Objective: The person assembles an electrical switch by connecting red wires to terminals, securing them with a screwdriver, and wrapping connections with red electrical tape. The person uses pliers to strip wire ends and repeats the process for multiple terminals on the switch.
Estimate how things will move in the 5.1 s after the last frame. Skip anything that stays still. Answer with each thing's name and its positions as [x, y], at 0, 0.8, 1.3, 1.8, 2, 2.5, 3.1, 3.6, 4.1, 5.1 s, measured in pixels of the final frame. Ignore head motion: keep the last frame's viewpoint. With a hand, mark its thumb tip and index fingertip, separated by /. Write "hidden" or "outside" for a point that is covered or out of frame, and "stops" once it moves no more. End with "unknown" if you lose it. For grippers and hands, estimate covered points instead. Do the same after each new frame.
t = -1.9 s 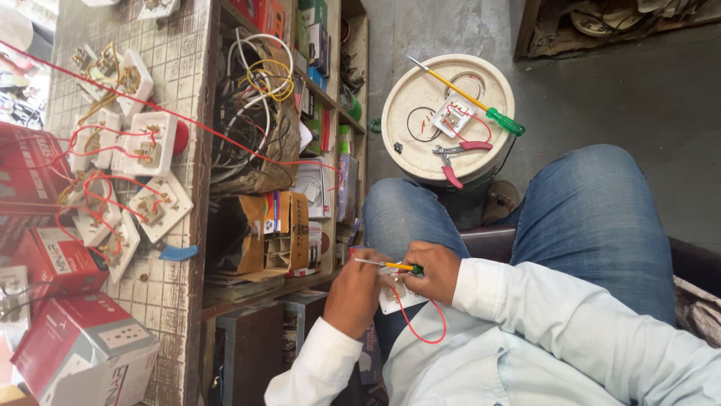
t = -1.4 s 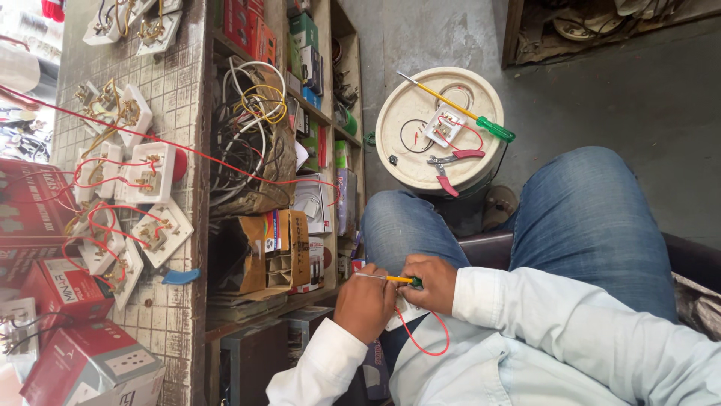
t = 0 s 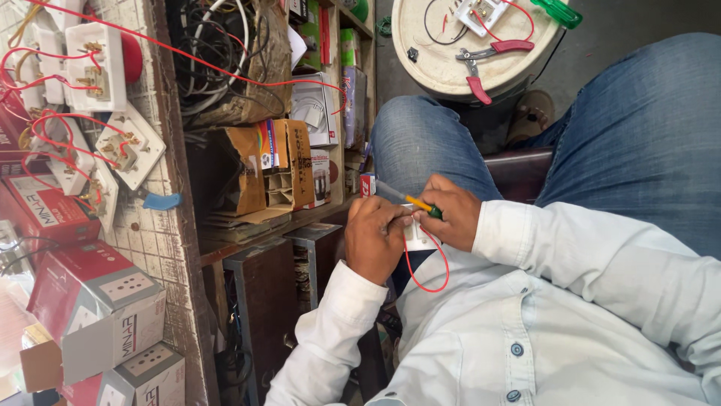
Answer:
small yellow screwdriver with green handle: [413, 201] [410, 195] [399, 211] [402, 213] [403, 215] [404, 221] [418, 232] [434, 259] [442, 171] [454, 212]
white switch with red wire loop: [417, 232] [419, 234] [414, 236] [413, 238] [413, 238] [413, 238] [419, 247] [437, 272] [425, 239] [399, 202]
left hand: [405, 217]/[405, 211] [402, 227]/[407, 214] [400, 228]/[397, 216] [406, 228]/[402, 221] [401, 230]/[400, 221] [404, 229]/[401, 219] [416, 249]/[412, 230] [429, 270]/[417, 246] [426, 255]/[422, 232] [408, 215]/[397, 188]
right hand: [418, 219]/[417, 212] [418, 222]/[420, 214] [417, 225]/[413, 214] [420, 227]/[416, 214] [418, 225]/[416, 216] [416, 229]/[415, 219] [434, 242]/[426, 229] [448, 266]/[437, 257] [475, 186]/[456, 175] [498, 221]/[478, 209]

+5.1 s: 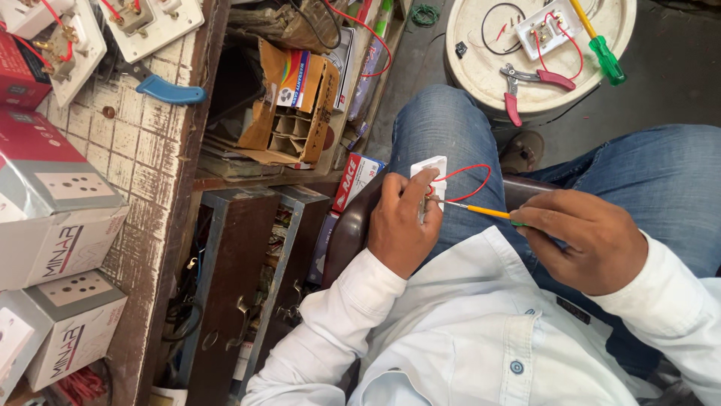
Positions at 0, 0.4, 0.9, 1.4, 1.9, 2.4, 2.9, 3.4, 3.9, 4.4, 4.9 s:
small yellow screwdriver with green handle: [487, 212] [492, 218] [489, 217] [491, 218] [490, 219] [558, 145] [677, 106] [631, 120] [614, 38] [573, 69] [506, 91]
white switch with red wire loop: [428, 185] [429, 186] [430, 187] [430, 187] [430, 187] [456, 187] [506, 186] [498, 196] [586, 106] [507, 21] [507, 21]
left hand: [430, 202]/[434, 170] [431, 203]/[440, 172] [433, 205]/[445, 174] [433, 204]/[442, 172] [432, 208]/[449, 176] [466, 202]/[435, 144] [501, 187]/[498, 161] [489, 195]/[483, 175] [563, 361]/[612, 331] [456, 226]/[462, 203] [517, 173]/[515, 162]
right hand: [528, 233]/[518, 216] [515, 241]/[521, 211] [508, 243]/[512, 220] [511, 240]/[510, 216] [511, 243]/[506, 217] [535, 185]/[548, 168] [638, 138]/[642, 135] [605, 149]/[602, 143] [588, 75]/[590, 68] [541, 82]/[557, 74] [506, 115]/[518, 91]

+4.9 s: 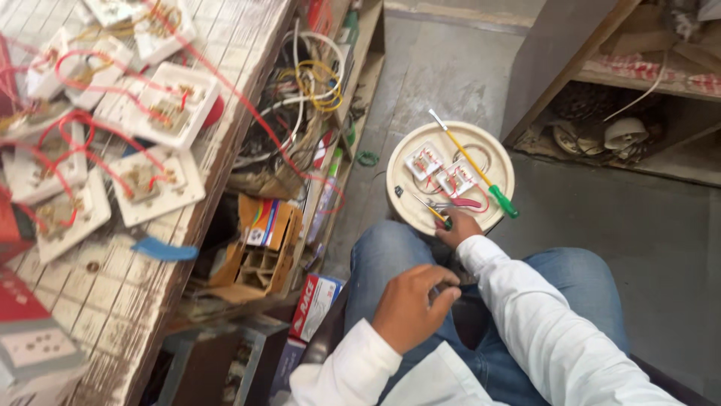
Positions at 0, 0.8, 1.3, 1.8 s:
small yellow screwdriver with green handle: [435, 212] [442, 197] [439, 202] [432, 209]
pink-handled wire stripper pliers: [449, 208] [438, 191] stops
left hand: [456, 295]/[453, 285] [455, 337]/[454, 310] stops
right hand: [437, 231]/[444, 211] [444, 212]/[448, 199] [448, 217]/[453, 207] [440, 235]/[443, 224]

